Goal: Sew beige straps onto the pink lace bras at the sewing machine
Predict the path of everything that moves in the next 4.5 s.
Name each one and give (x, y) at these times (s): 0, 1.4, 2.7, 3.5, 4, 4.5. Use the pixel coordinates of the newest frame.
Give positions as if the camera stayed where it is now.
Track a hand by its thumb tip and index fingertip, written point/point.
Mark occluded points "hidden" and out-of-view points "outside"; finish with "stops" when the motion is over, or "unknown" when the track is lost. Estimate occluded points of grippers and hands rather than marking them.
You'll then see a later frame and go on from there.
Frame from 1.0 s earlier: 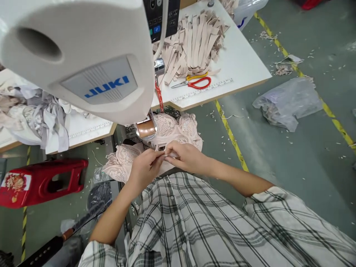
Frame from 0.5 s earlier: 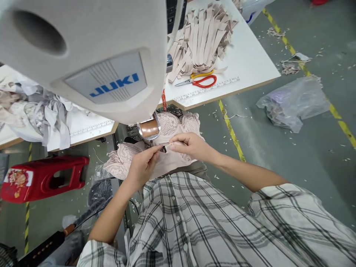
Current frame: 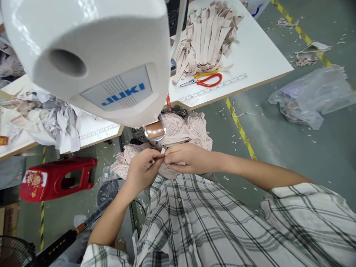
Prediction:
pink lace bra: (181, 137) (176, 142) (171, 141) (167, 139) (171, 142) (174, 136)
beige strap: (164, 153) (164, 144) (154, 132) (154, 130) hidden hidden
left hand: (160, 159)/(163, 158) (159, 150)/(162, 149) (148, 140)/(153, 134) (143, 141)/(152, 132) (150, 140)/(154, 129) (150, 137)/(152, 126)
right hand: (170, 165)/(166, 167) (170, 141)/(169, 143) (158, 127)/(165, 131) (162, 131)/(155, 128) (165, 127)/(155, 121) (160, 120)/(149, 116)

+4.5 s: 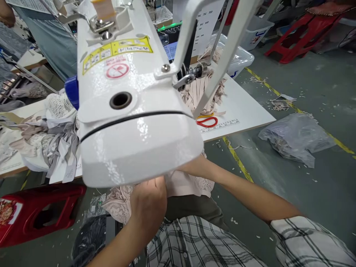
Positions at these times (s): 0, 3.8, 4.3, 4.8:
pink lace bra: (184, 182) (135, 178) (150, 199) (162, 193)
beige strap: hidden hidden (130, 230) (144, 207)
left hand: (157, 179)/(160, 168) (119, 198)/(125, 194) (123, 229)/(129, 231) (135, 211)/(135, 213)

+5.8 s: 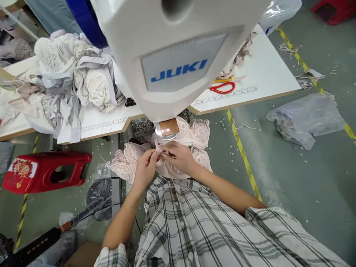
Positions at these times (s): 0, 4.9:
pink lace bra: (184, 145) (151, 140)
left hand: (157, 153)/(161, 156) (38, 34)/(24, 21)

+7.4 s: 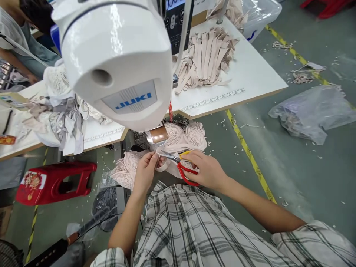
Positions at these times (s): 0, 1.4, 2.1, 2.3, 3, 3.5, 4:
pink lace bra: (179, 145) (177, 152) (180, 142) (181, 139) (182, 145) (181, 157) (182, 158)
red and yellow scissors: (181, 162) (184, 167) (181, 162) (179, 161) (196, 156) (205, 90) (204, 86)
beige strap: (162, 163) (158, 164) (162, 163) (162, 163) (164, 158) (161, 162) (172, 159)
left hand: (158, 154)/(162, 156) (155, 152)/(156, 156) (161, 152)/(163, 156) (161, 152)/(163, 155) (158, 150)/(160, 154) (157, 162)/(162, 160) (169, 160)/(168, 165)
right hand: (186, 169)/(181, 159) (190, 168)/(186, 159) (183, 171)/(180, 159) (180, 169)/(177, 157) (198, 162)/(193, 153) (206, 96)/(206, 92) (190, 141)/(187, 139)

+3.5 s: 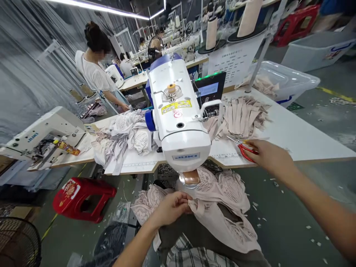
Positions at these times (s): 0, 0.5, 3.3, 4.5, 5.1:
pink lace bra: (217, 208) (218, 210) (209, 187) (200, 187) (212, 196)
beige strap: (195, 205) (206, 206) hidden hidden (216, 197)
left hand: (191, 204)/(195, 204) (203, 206)/(201, 213) (189, 179)/(188, 176) (180, 177)/(180, 183) (209, 218)/(199, 195)
right hand: (245, 150)/(246, 146) (228, 192)/(224, 190) unknown

